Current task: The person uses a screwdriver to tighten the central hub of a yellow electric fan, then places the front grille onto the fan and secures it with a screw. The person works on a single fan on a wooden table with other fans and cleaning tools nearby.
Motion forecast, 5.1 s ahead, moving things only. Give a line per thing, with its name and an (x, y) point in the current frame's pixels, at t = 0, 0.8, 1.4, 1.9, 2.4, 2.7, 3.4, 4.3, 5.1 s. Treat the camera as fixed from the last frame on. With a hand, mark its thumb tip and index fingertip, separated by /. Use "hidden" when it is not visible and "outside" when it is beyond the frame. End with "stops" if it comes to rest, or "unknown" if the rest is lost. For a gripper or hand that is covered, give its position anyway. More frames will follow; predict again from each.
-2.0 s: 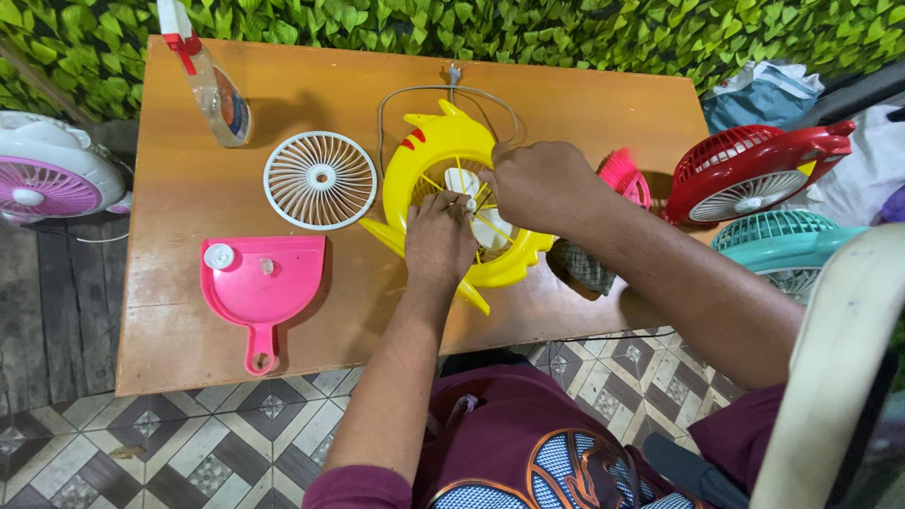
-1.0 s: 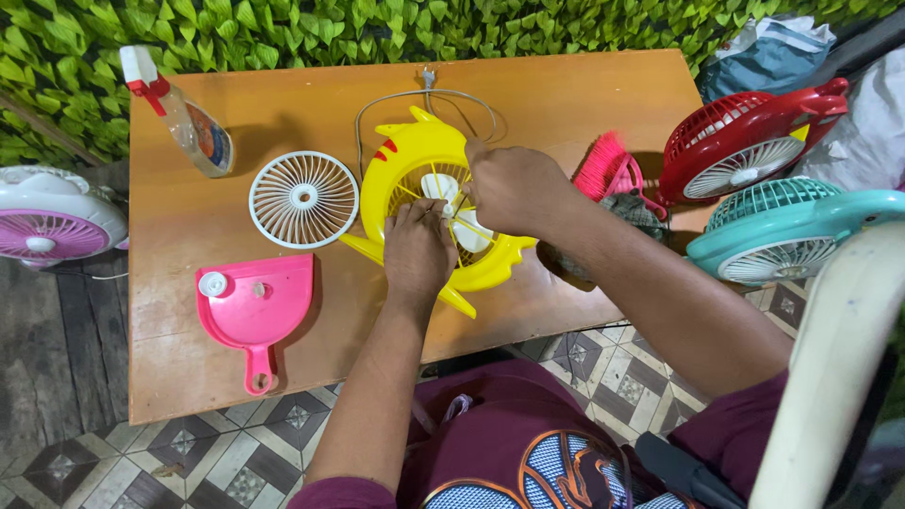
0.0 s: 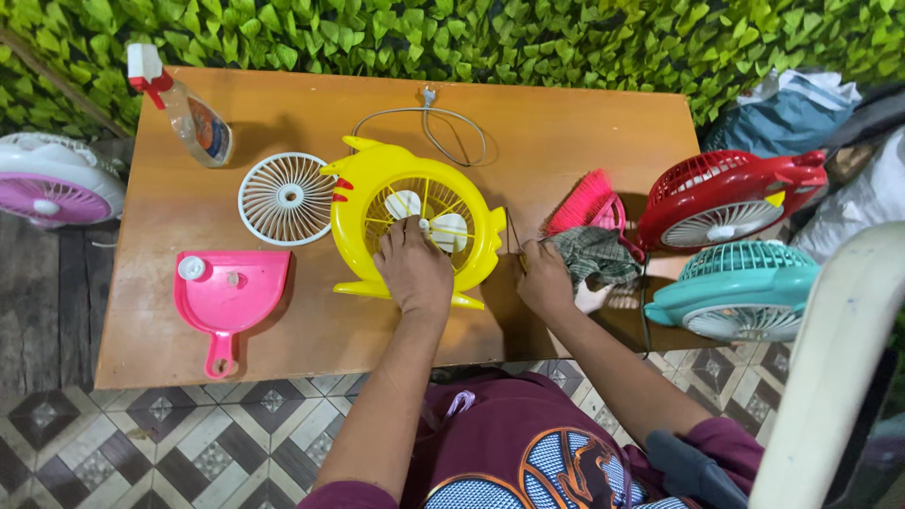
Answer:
round white fan grille: (290, 198) (290, 198) (290, 198) (290, 198) (290, 198) (290, 198) (290, 198) (288, 193) (427, 227)
left hand: (425, 243)/(415, 220) (435, 297)/(415, 265) (438, 293)/(416, 262) (391, 303)/(377, 276) (273, 318)/(252, 304) (253, 290)/(228, 276) (261, 285)/(233, 276) (303, 232)/(297, 193) (410, 280)/(425, 235)
right hand: (515, 263)/(524, 253) (505, 273)/(506, 246) (506, 273)/(508, 246) (505, 274)/(506, 248) (509, 276)/(511, 249) (509, 277)/(518, 250) (507, 285)/(517, 256) stops

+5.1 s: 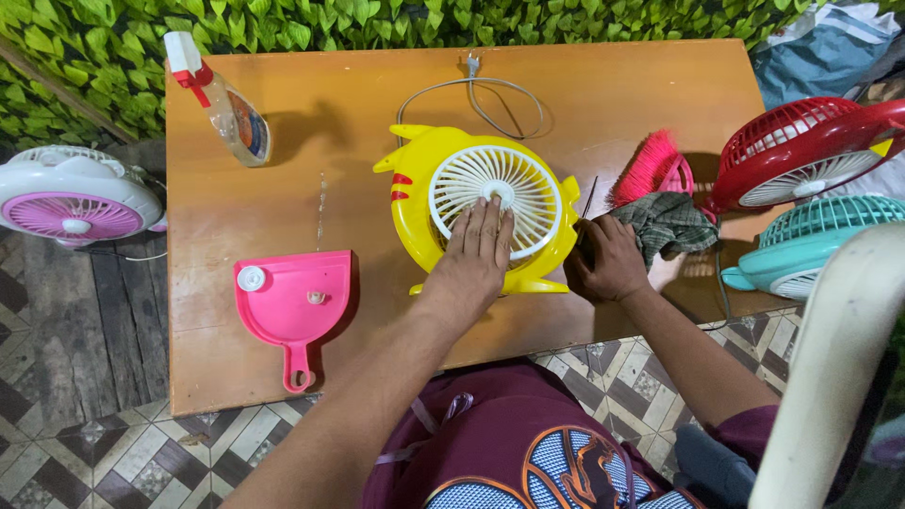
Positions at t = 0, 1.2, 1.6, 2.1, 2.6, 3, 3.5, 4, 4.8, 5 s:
round white fan grille: (495, 199) (492, 216) stops
small screw with translucent cap: (317, 297) (317, 297) (317, 297) (317, 297) (317, 297) (317, 297) (317, 297) (292, 302) (447, 223) (489, 201)
left hand: (487, 259)/(500, 209) (519, 243)/(490, 186) (507, 254)/(490, 189) (504, 252)/(486, 189) (505, 250)/(486, 191) (511, 244)/(489, 187) (295, 299)/(282, 286) (308, 306)/(291, 293) (496, 224)/(485, 196) (493, 220)/(485, 195)

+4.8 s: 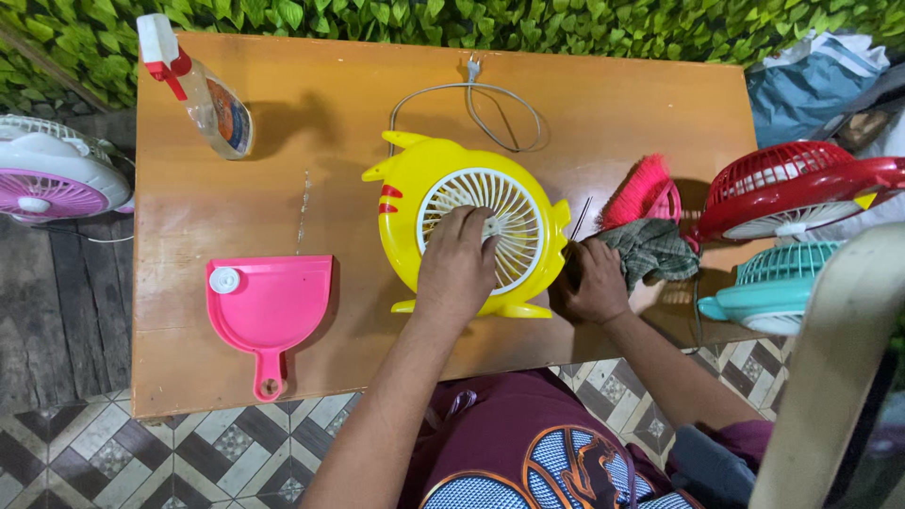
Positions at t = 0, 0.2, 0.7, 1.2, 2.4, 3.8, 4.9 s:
screwdriver: (574, 235) (574, 235) (574, 235) (574, 235) (574, 235) (546, 203) (535, 208)
small screw with translucent cap: (446, 242) (490, 225) (498, 219) (501, 219) (513, 220) (500, 232) (503, 232)
right hand: (557, 275)/(570, 243) (559, 276)/(572, 243) (560, 269)/(574, 239) (562, 269)/(576, 240) (566, 268)/(578, 238) (565, 197)/(579, 178) (534, 215)/(550, 194)

